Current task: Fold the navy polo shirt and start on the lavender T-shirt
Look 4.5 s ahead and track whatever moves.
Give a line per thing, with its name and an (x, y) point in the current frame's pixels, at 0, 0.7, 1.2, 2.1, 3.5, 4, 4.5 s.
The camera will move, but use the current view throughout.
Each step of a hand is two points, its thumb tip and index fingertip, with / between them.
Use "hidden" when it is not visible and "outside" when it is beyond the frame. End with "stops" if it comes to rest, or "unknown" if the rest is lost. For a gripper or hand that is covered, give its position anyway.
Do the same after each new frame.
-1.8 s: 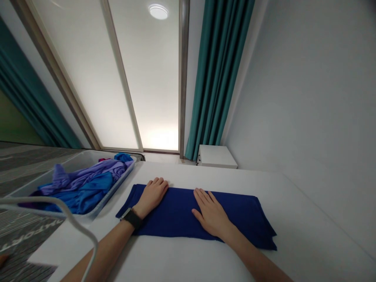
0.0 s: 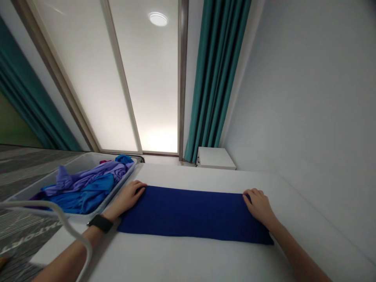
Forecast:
left hand: (145, 188)/(148, 187) (148, 184)/(148, 188) (166, 198)/(169, 185) (160, 209)/(164, 193) (190, 213)/(193, 195) (159, 208)/(163, 192) (150, 203)/(150, 189)
right hand: (244, 195)/(244, 196) (240, 191)/(241, 194) (225, 199)/(224, 190) (229, 208)/(228, 194) (197, 209)/(197, 194) stops

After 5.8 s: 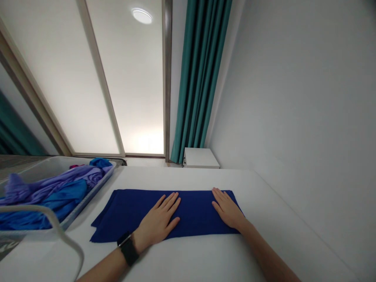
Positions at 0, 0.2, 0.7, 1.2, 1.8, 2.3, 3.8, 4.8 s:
right hand: (211, 202)/(210, 191) (211, 202)/(212, 191) (206, 202)/(208, 191) (201, 197)/(205, 189) (190, 190)/(192, 180) (181, 190)/(188, 181) (171, 196)/(172, 184) (167, 234)/(172, 211)

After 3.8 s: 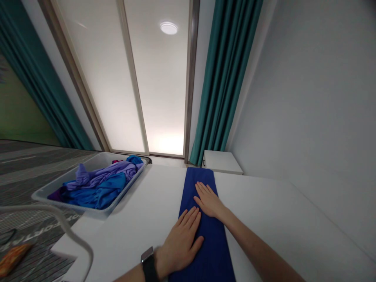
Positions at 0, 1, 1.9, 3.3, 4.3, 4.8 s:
navy polo shirt: (203, 219) (197, 219) (199, 226) (202, 225) (201, 205) (202, 207)
left hand: (202, 238)/(204, 214) (188, 236)/(196, 215) outside (189, 278)/(194, 279) (189, 208)/(188, 196) (185, 232)/(189, 216)
right hand: (195, 196)/(195, 185) (192, 234)/(196, 211) (215, 259)/(209, 258) (212, 281)/(211, 281) (209, 210)/(206, 204) (224, 232)/(223, 217)

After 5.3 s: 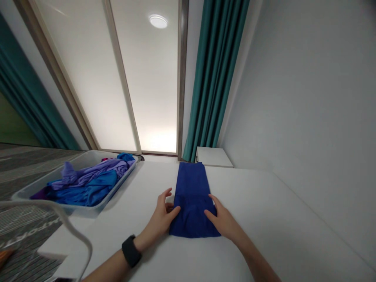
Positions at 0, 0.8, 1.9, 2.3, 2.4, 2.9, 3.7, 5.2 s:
left hand: (179, 206)/(172, 191) (183, 190)/(182, 183) (180, 202)/(178, 192) (178, 209)/(182, 207) (177, 217)/(182, 215) (176, 201)/(176, 195) (183, 192)/(186, 192) (185, 223)/(189, 202)

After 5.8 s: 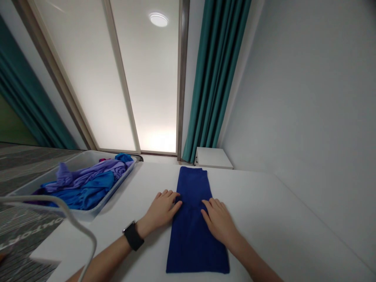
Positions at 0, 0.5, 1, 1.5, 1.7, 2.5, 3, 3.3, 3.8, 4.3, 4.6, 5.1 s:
left hand: (182, 203)/(181, 198) (183, 204)/(182, 205) (181, 200)/(180, 204) (181, 199)/(183, 200) (180, 199)/(182, 199) (197, 239)/(197, 211) (191, 233)/(192, 210) (190, 230)/(192, 208) (181, 217)/(185, 200) (186, 190)/(189, 182) (186, 180)/(189, 173) (197, 178)/(201, 173)
right hand: (203, 210)/(201, 203) (198, 210)/(198, 210) (199, 208)/(195, 208) (200, 203)/(196, 203) (199, 205)/(196, 203) (201, 217)/(197, 203) (194, 229)/(194, 209) (193, 226)/(194, 207) (188, 228)/(190, 207) (186, 232)/(186, 210) stops

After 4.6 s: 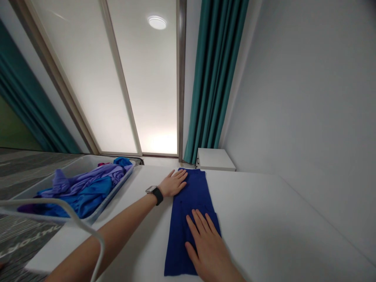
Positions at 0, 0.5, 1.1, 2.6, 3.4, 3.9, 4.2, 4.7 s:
navy polo shirt: (191, 215) (191, 215) (191, 215) (192, 219) (194, 219) (197, 204) (198, 205) (198, 235)
left hand: (187, 184)/(190, 176) (199, 182)/(203, 176) (181, 174)/(183, 167) outside/(195, 252) (170, 249)/(186, 220) (183, 219)/(183, 206) (181, 206)/(177, 193) (176, 234)/(174, 210)
right hand: (188, 243)/(187, 217) (189, 245)/(186, 217) (189, 244)/(186, 217) (209, 273)/(197, 242) (199, 263)/(194, 260) (192, 186)/(193, 188) (191, 184)/(193, 187) (189, 199)/(192, 204)

